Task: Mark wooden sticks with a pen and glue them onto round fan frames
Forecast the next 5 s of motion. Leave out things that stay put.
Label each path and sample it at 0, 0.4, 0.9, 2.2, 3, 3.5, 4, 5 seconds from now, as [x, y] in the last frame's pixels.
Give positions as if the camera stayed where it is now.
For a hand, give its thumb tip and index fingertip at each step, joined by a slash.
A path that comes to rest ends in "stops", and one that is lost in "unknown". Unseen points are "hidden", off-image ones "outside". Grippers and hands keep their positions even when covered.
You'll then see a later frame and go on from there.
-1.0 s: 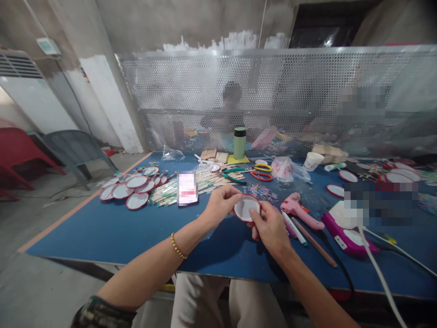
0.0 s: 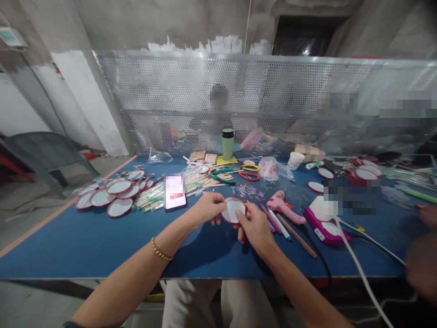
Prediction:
round red-rimmed fan frame: [234, 210] [223, 204] [227, 207] [228, 212] [223, 220] [223, 220] [223, 221] [237, 213]
left hand: [226, 208]/[227, 210] [217, 201]/[219, 204] [219, 205]/[224, 206] [218, 207]/[227, 202] [222, 202]/[221, 204] [215, 191]/[215, 194] [234, 217]/[227, 209] [237, 231]/[242, 201]
right hand: [234, 210]/[235, 214] [251, 182]/[249, 184] [247, 186]/[246, 188] [248, 179]/[245, 181] [229, 201]/[229, 202] [233, 205]/[237, 209] [242, 213]/[234, 191] [237, 219]/[237, 201]

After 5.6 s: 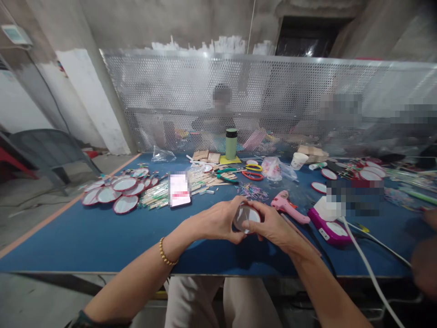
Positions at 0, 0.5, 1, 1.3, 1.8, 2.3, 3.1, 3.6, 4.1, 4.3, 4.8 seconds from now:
round red-rimmed fan frame: [247, 218] [248, 218] [246, 217] [242, 209] [241, 200] [238, 194] [240, 197] [241, 196] [241, 198] [242, 199] [236, 192]
left hand: [245, 235]/[249, 210] [244, 235]/[249, 211] [242, 231]/[250, 210] [240, 223]/[246, 199] [240, 213]/[243, 188] [240, 205]/[237, 179] [235, 198]/[231, 203] [234, 198]/[230, 204] [234, 199]/[230, 205] [234, 199]/[231, 205] [227, 195]/[227, 199]
right hand: [241, 223]/[238, 209] [242, 219]/[238, 206] [241, 217]/[238, 207] [245, 206]/[242, 206] [247, 198]/[245, 192] [246, 202]/[242, 195] [246, 203]/[249, 197] [244, 208]/[248, 199] [245, 208]/[248, 200] [247, 209]/[248, 201] [276, 180]/[274, 176]

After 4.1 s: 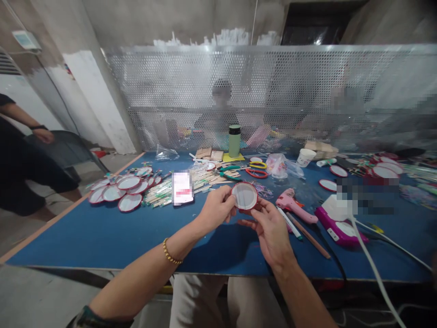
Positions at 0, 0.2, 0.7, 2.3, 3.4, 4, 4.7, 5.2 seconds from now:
round red-rimmed fan frame: [244, 197] [245, 197] [239, 191] [234, 197] [235, 199] [236, 209] stops
left hand: [237, 197]/[233, 204] [237, 198]/[234, 204] [230, 193]/[230, 197] [229, 203]/[230, 198] [229, 204]/[231, 199] [228, 207]/[232, 206] [240, 200]/[237, 201] [232, 194]/[232, 195]
right hand: [248, 207]/[252, 199] [250, 208]/[251, 199] [281, 177]/[279, 174] [255, 182]/[258, 177] [254, 181]/[257, 175] [251, 186]/[252, 188] [239, 202]/[241, 204] [237, 204]/[239, 210]

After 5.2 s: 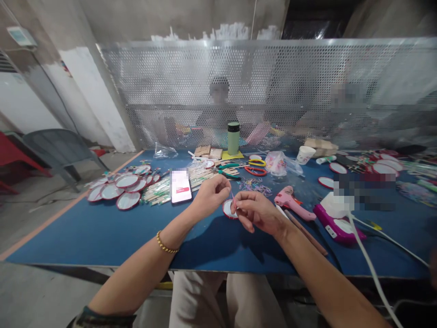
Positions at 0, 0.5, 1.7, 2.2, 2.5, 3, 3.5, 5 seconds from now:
round red-rimmed fan frame: [231, 209] [235, 210] [240, 207] [232, 189] [231, 185] [232, 188] [232, 189] [235, 189]
left hand: [229, 192]/[229, 193] [238, 219]/[231, 198] [240, 216]/[246, 192] [233, 196]/[232, 174] [233, 194]/[231, 172] [236, 198]/[232, 174] [237, 199]/[231, 176] [224, 188]/[233, 183]
right hand: [233, 202]/[236, 208] [241, 197]/[241, 200] [236, 204]/[234, 198] [233, 196]/[238, 205] [240, 190]/[238, 194] [239, 192]/[239, 193] [240, 193]/[239, 191] [249, 198]/[240, 191]

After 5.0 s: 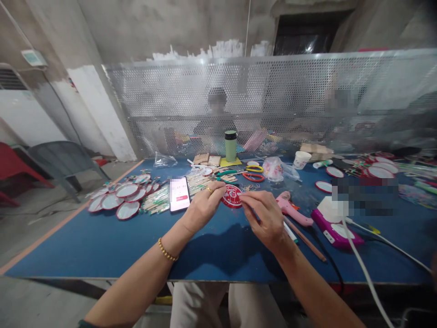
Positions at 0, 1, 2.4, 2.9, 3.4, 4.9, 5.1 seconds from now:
round red-rimmed fan frame: [231, 197] [231, 216] [232, 210] [231, 210] [227, 190] [225, 193] [224, 192]
left hand: [221, 195]/[230, 190] [226, 203]/[230, 206] [224, 197]/[232, 201] [223, 198]/[231, 201] [222, 190]/[223, 193] [223, 198]/[222, 198] [221, 198]/[222, 198]
right hand: [246, 205]/[236, 198] [238, 213]/[232, 217] [241, 211]/[232, 210] [238, 212]/[235, 218] [269, 179]/[264, 178] [252, 190]/[252, 184] [251, 189]/[252, 183]

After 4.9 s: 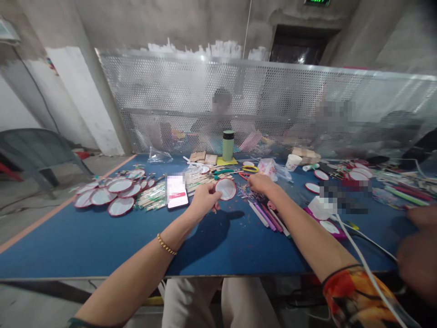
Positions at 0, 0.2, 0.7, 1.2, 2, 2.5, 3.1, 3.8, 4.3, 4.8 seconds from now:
round red-rimmed fan frame: [225, 190] [225, 189] [225, 191] [225, 188] [226, 191] [228, 210] stops
left hand: [222, 195]/[222, 195] [220, 195]/[221, 195] [220, 196]/[220, 196] [219, 194]/[220, 195] [220, 197]/[220, 198] [218, 210]/[221, 213] [221, 199]/[221, 202] [225, 201]/[225, 205] [235, 204]/[233, 207] [228, 224]/[224, 205]

